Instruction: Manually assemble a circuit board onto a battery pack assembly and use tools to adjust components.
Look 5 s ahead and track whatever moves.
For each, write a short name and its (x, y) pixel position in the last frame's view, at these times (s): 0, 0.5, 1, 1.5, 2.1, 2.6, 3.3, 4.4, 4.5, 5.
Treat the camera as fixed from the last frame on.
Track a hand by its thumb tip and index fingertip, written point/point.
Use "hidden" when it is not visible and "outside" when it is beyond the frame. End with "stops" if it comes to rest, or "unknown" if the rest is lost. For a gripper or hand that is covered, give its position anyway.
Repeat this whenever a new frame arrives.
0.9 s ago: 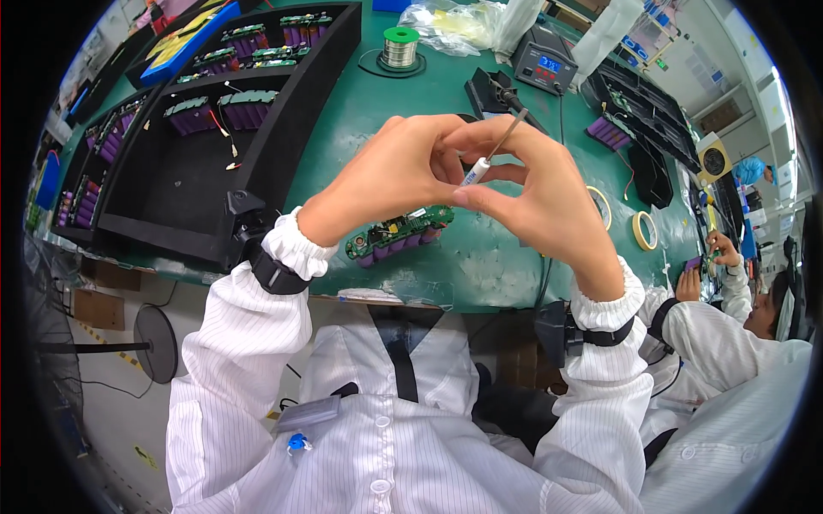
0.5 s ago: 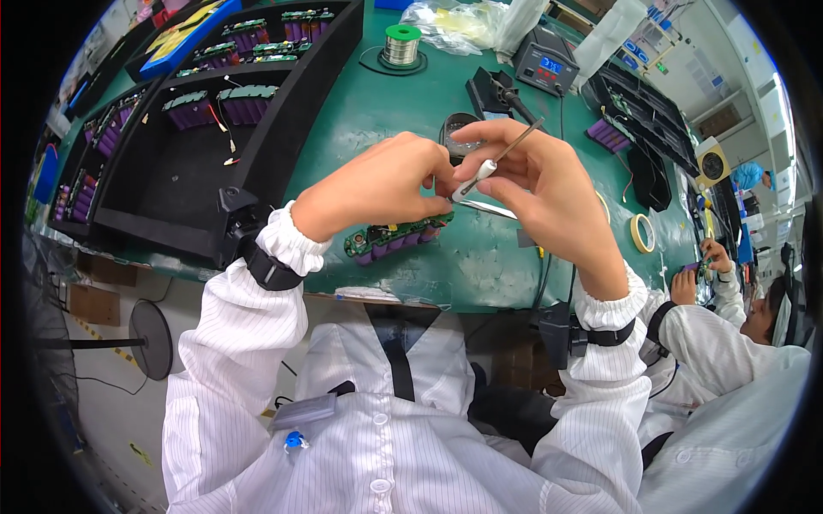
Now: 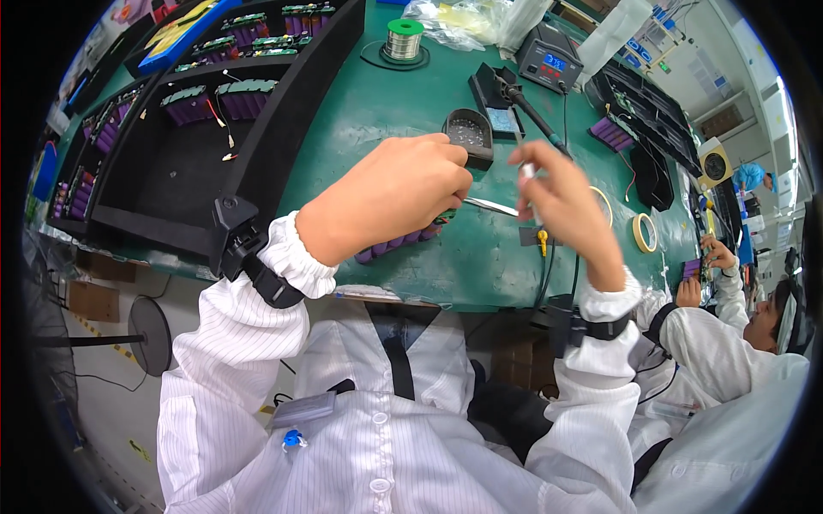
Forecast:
white-handled screwdriver: (527, 173) (511, 181) (508, 216) (488, 223) (503, 245) stops
left hand: (453, 201)/(447, 196) (452, 201)/(443, 192) (442, 204)/(445, 193) (442, 204)/(443, 194) (434, 221)/(438, 201) (446, 209)/(430, 197) (434, 209)/(441, 198) (441, 203)/(437, 193) (439, 203)/(435, 193) (430, 204)/(421, 197)
right hand: (520, 180)/(512, 157) (502, 190)/(509, 182) (489, 218)/(496, 201) (484, 230)/(486, 204) (416, 244)/(428, 215) (418, 241)/(429, 218) (419, 236)/(428, 219) (418, 238)/(426, 214) (418, 238)/(425, 215) (409, 237)/(418, 213)

